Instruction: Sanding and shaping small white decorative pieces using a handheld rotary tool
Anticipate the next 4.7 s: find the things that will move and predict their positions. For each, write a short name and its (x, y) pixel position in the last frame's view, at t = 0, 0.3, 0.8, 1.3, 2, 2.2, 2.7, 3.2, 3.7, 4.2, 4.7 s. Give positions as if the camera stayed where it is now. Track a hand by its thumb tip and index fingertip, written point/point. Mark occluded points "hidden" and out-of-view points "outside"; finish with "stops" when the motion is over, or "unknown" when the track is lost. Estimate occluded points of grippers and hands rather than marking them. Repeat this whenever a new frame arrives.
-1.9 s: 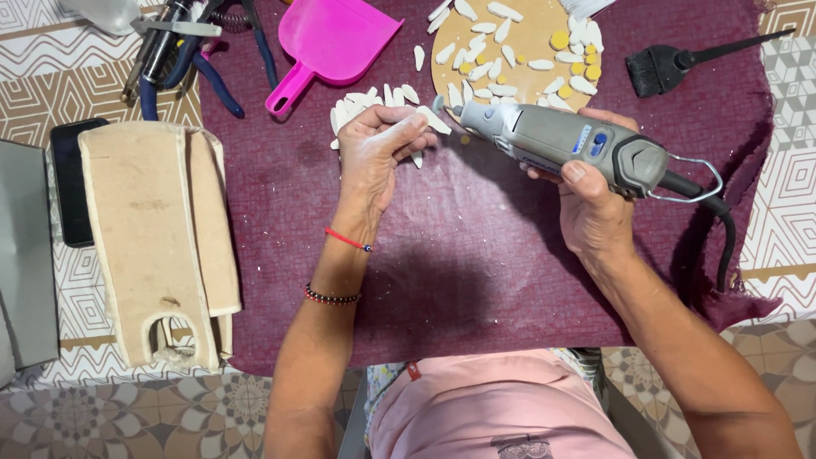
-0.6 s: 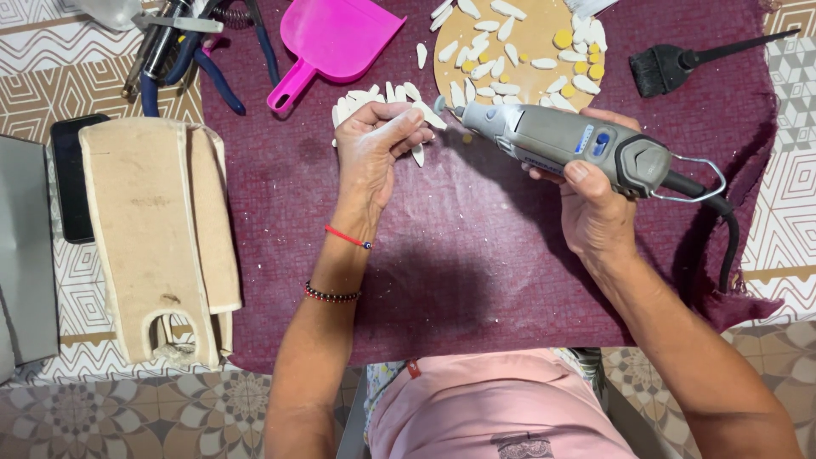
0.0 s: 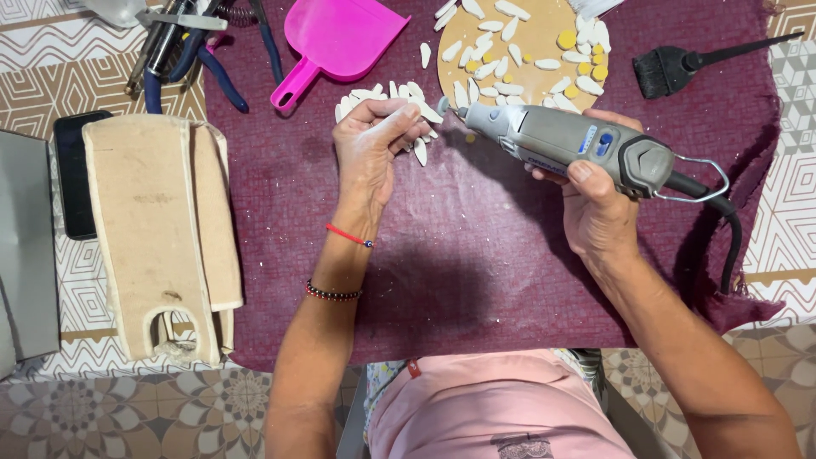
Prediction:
left hand: (415, 108)/(405, 102) (412, 107)/(403, 101) (406, 102)/(391, 83) (416, 113)/(407, 115) stops
right hand: (578, 163)/(597, 110) (580, 162)/(597, 110) (578, 168)/(597, 118) (575, 161)/(607, 106) (564, 164)/(603, 107) (556, 171)/(598, 108) (559, 165)/(601, 108) (560, 164)/(607, 104) (558, 165)/(605, 107) (548, 172)/(594, 110) (546, 171)/(591, 108)

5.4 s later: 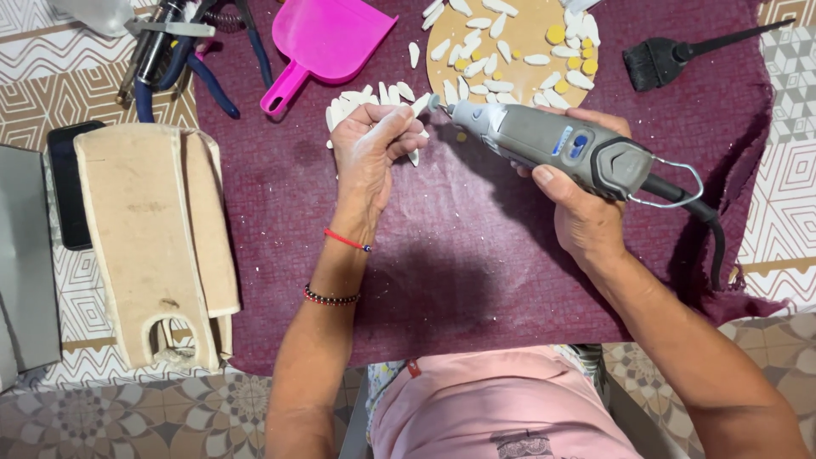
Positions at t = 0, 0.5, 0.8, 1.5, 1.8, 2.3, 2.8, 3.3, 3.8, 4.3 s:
gray corded rotary tool: (552, 143) (566, 133) (560, 137) (587, 122) (574, 140) (563, 152) (544, 163) (539, 163) (543, 160) (546, 159)
left hand: (408, 111)/(402, 115) (407, 113)/(402, 116) (407, 112)/(401, 116) (421, 115)/(424, 106) (418, 118)/(421, 120) (416, 116)/(421, 120) (416, 114)/(422, 118) (417, 115)/(422, 120) stops
right hand: (537, 168)/(578, 108) (551, 160)/(595, 103) (544, 164)/(586, 104) (585, 135)/(612, 100) (551, 167)/(598, 106) (523, 180)/(579, 121) (509, 193)/(560, 134) (503, 191)/(554, 136) (509, 190)/(561, 131) (510, 187)/(560, 130)

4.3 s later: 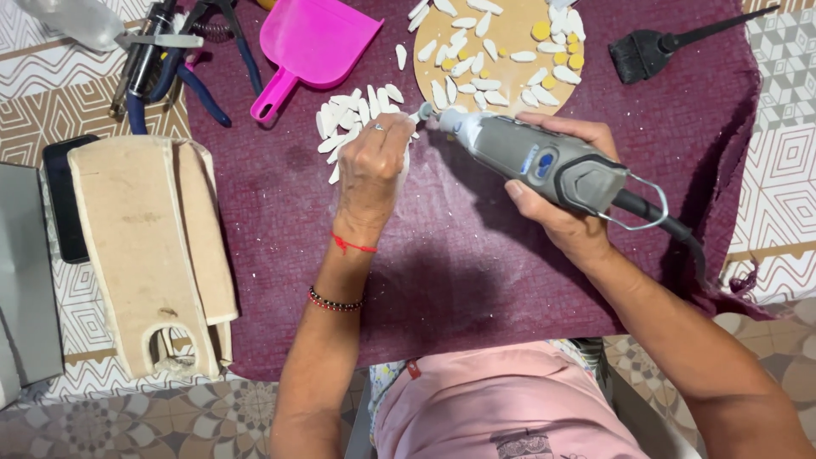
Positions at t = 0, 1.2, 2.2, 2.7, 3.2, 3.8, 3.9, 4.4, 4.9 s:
gray corded rotary tool: (533, 156) (557, 137) (555, 142) (575, 122) (576, 130) (573, 144) (572, 145) (582, 143) (585, 141)
small white petal-shaped piece: (414, 117) (425, 109) (419, 116) (407, 108) (401, 100) (416, 112) (416, 113) (419, 117) (422, 124)
left hand: (409, 120)/(411, 128) (413, 119)/(418, 113) (402, 106)/(397, 85) (409, 119)/(397, 109) (407, 112)/(398, 80) (410, 118)/(406, 108) (410, 118)/(409, 109) (411, 121)/(415, 110) (418, 126)/(420, 116)
right hand: (498, 185)/(545, 126) (534, 160)/(581, 107) (536, 173)/(576, 117) (564, 148)/(599, 100) (570, 156)/(600, 103) (568, 175)/(601, 115) (566, 177)/(597, 117) (579, 172)/(608, 114) (580, 170)/(609, 109)

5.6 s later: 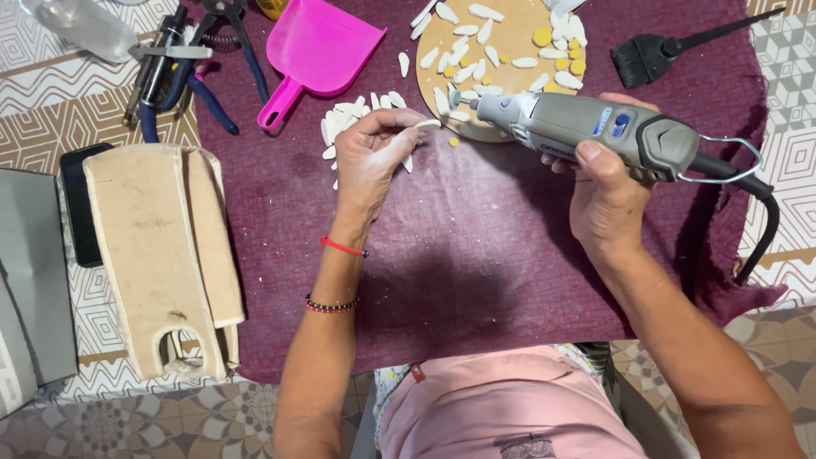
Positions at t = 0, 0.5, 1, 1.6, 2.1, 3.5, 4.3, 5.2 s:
gray corded rotary tool: (589, 129) (576, 116) (632, 87) (669, 86) (700, 81) (716, 78) (686, 83) (742, 124)
small white petal-shaped piece: (427, 124) (416, 137) (413, 119) hidden hidden (468, 164) stops
left hand: (423, 131)/(419, 118) (421, 142)/(424, 124) (396, 126)/(398, 107) (385, 121)/(385, 110) (356, 107)/(351, 97) (698, 130)/(749, 115) (748, 89)/(809, 61) (479, 144)/(456, 132)
right hand: (590, 139)/(600, 106) (573, 135)/(591, 100) (667, 112)/(678, 54) (711, 102)/(697, 96) (759, 97)/(737, 94) (789, 120)/(778, 96) (768, 118)/(754, 100) outside/(774, 142)

